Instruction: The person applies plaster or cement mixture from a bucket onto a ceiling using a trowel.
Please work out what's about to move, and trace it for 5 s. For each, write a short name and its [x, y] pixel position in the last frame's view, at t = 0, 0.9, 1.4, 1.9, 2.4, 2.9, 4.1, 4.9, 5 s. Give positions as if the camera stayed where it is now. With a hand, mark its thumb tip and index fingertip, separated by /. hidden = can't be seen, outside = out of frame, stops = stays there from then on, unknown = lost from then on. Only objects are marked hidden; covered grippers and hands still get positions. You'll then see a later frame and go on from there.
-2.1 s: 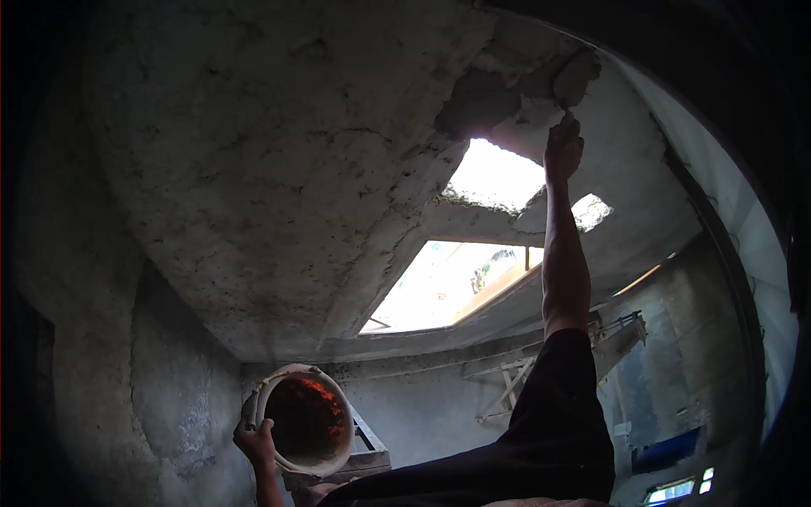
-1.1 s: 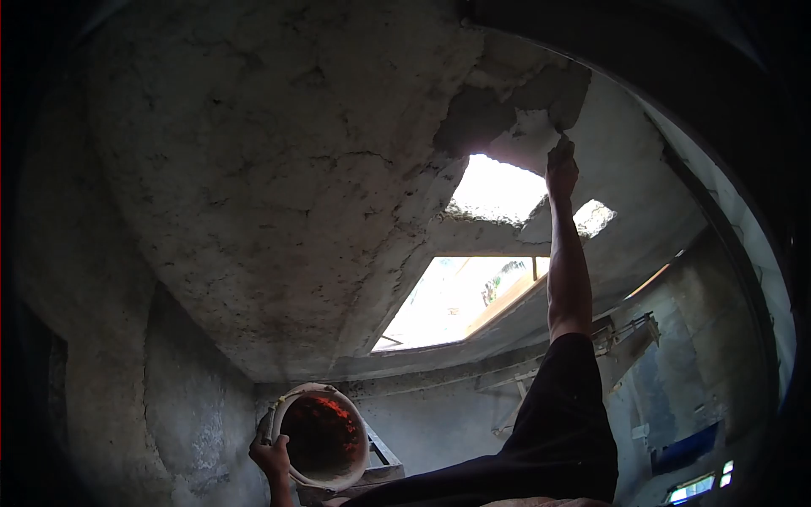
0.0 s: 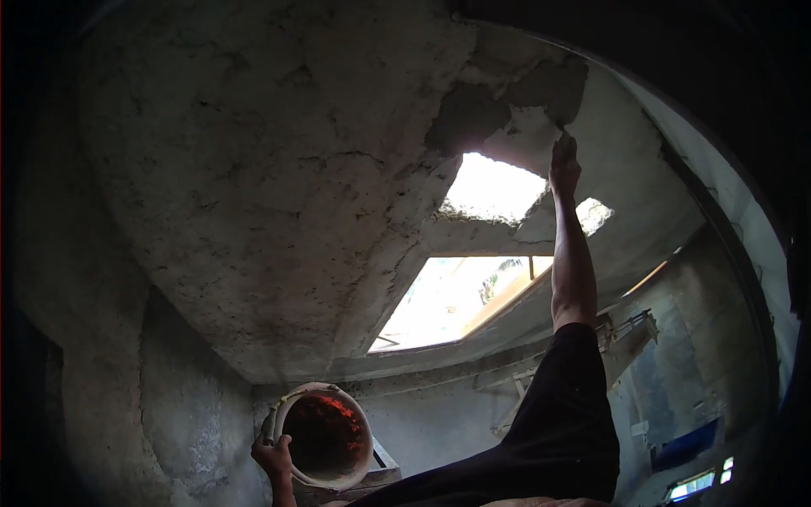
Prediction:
cement-coated orange bucket: [322, 436] [323, 440] [323, 440] [322, 441] [322, 442] [316, 443] [311, 454] stops
metal hand trowel: [564, 105] [547, 94] [524, 94] [509, 103] [510, 95] [404, 342] [344, 467] [313, 462] [308, 465]
right hand: [558, 144]/[567, 133] [538, 125]/[547, 116] [510, 130]/[522, 118] [505, 147]/[514, 131] [489, 137]/[507, 121] [424, 385]/[432, 381] [387, 471]/[384, 458] [345, 468]/[335, 462] [344, 471]/[333, 466]

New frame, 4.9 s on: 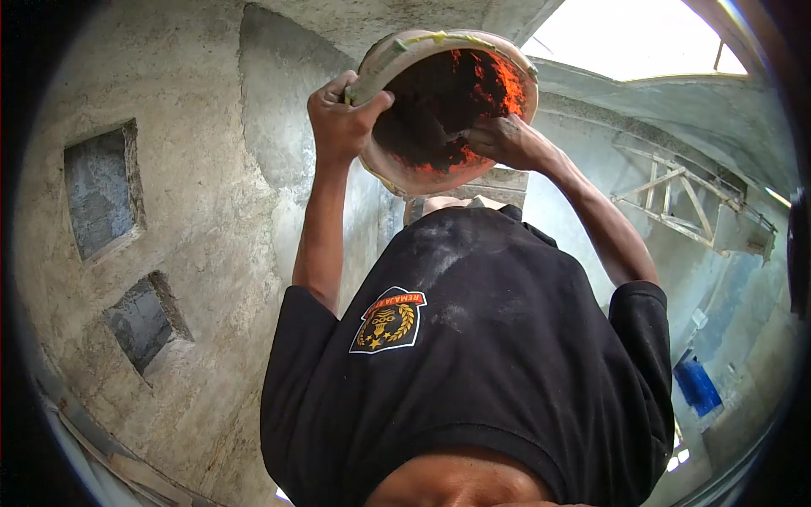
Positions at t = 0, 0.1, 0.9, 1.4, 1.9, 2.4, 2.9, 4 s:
cement-coated orange bucket: [447, 112] [442, 107] [431, 86] [425, 87] [415, 111] [417, 107] [443, 110] [448, 111]
metal hand trowel: [437, 132] [430, 133] [481, 150] [498, 95] hidden hidden hidden hidden
left hand: [390, 91]/[381, 93] [378, 89]/[371, 85] [372, 75]/[363, 73] [373, 86]/[367, 84] [364, 114]/[356, 120] [364, 111]/[355, 114] [382, 112]/[374, 110] [388, 114]/[378, 110]
right hand: [476, 145]/[465, 137] [475, 148]/[462, 139] [513, 183]/[518, 193] [528, 150]/[522, 156] unknown

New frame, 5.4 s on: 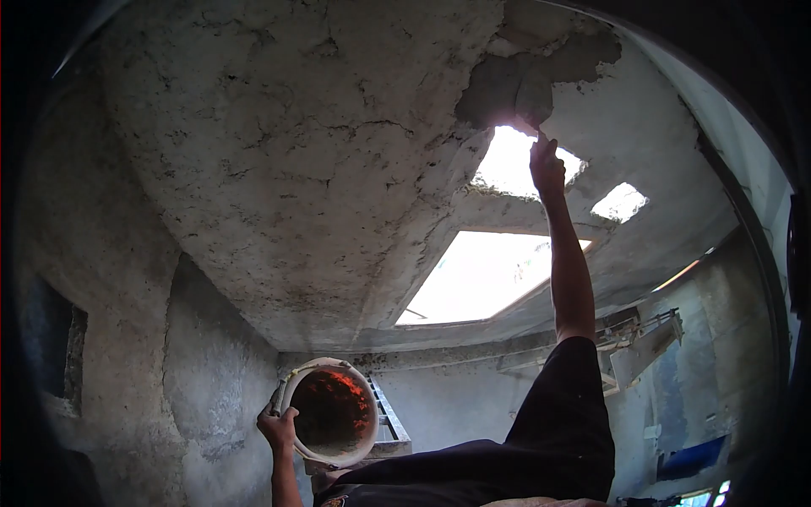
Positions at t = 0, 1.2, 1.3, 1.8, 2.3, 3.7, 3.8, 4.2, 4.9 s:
metal hand trowel: [535, 104] [529, 98] [517, 97] [520, 100] [555, 146] [541, 137] [540, 125] [492, 102] [419, 389]
right hand: [533, 146]/[542, 137] [516, 148]/[525, 141] [504, 142]/[513, 137] [525, 151]/[536, 141] [539, 183]/[545, 186] [523, 175]/[532, 176] [517, 163]/[525, 163] [485, 148]/[492, 145] [422, 423]/[433, 426]

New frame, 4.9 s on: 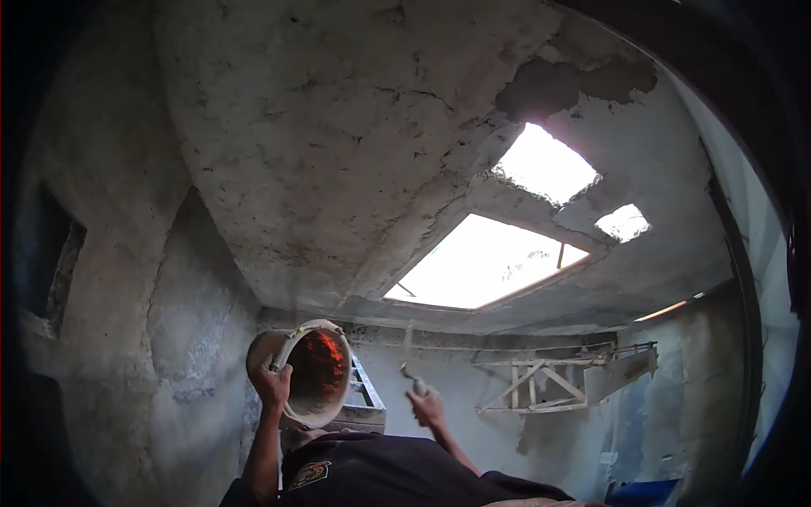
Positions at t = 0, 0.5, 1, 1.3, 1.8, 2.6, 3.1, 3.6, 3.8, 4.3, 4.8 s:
cement-coated orange bucket: [308, 373] [301, 375] [303, 367] [305, 366] [317, 361] [316, 358] [314, 360] [311, 358] [314, 357] [319, 353] [319, 352]
metal hand trowel: [408, 357] [371, 366] [342, 364] [320, 382] [318, 356] [297, 349] [305, 344] [326, 336] [341, 324] [358, 334] [349, 330]
left hand: [287, 366]/[278, 364] [274, 367]/[260, 363] [263, 361]/[258, 363] [258, 357]/[251, 358] [267, 351]/[262, 343] [268, 348]/[261, 339] [269, 349]/[261, 343] [270, 342]/[266, 337] [284, 343]/[278, 346] [281, 344]/[274, 347] [277, 340]/[269, 348]
right hand: [406, 392]/[414, 396] [396, 414]/[398, 402] [349, 388]/[350, 375] [356, 401]/[348, 383] [333, 391]/[332, 369] [316, 391]/[317, 377] [326, 357]/[328, 355] [365, 362]/[348, 342] [369, 362]/[362, 337] [364, 369]/[358, 350] [360, 378]/[355, 352]

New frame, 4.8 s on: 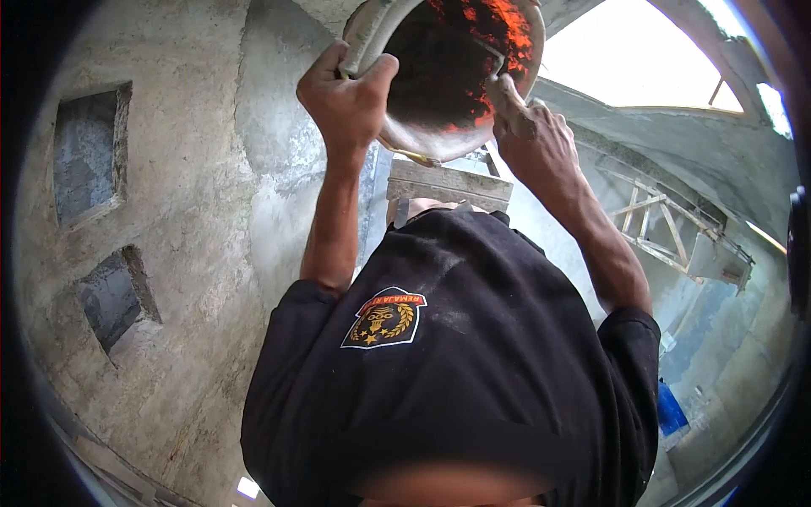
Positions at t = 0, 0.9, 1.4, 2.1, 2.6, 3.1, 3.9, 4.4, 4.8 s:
cement-coated orange bucket: [449, 71] [467, 102] [460, 89] [390, 95] [388, 108] [379, 116] [389, 105] [377, 115] [381, 114]
metal hand trowel: [490, 56] [468, 119] [443, 128] [601, 55] hidden hidden [546, 96] [439, 119] [405, 131]
left hand: [382, 56]/[370, 71] [409, 67]/[397, 68] [401, 59]/[389, 63] [341, 97]/[333, 95] [335, 115]/[328, 117] [321, 135]/[314, 138] [345, 112]/[326, 105] [323, 102]/[313, 76] [322, 116]/[316, 89]
right hand: [503, 123]/[499, 88] [518, 156]/[506, 126] [502, 186]/[493, 151] [604, 108]/[586, 98] unknown

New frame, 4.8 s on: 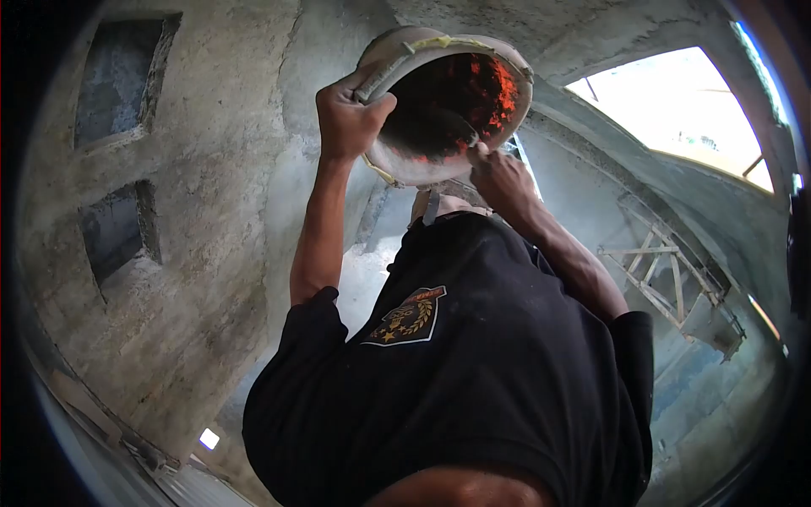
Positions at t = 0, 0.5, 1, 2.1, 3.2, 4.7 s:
cement-coated orange bucket: [446, 108] [456, 109] [440, 60] [440, 108] [472, 109] [498, 101]
metal hand trowel: [459, 128] [437, 143] [504, 123] hidden [719, 64] hidden
left hand: [385, 94]/[384, 65] [387, 84]/[386, 54] [371, 59]/[357, 47] [385, 111]/[372, 93] [419, 103]/[409, 77] [454, 89]/[446, 64]
right hand: [481, 164]/[484, 160] [470, 190]/[464, 174] [543, 198]/[532, 188] unknown

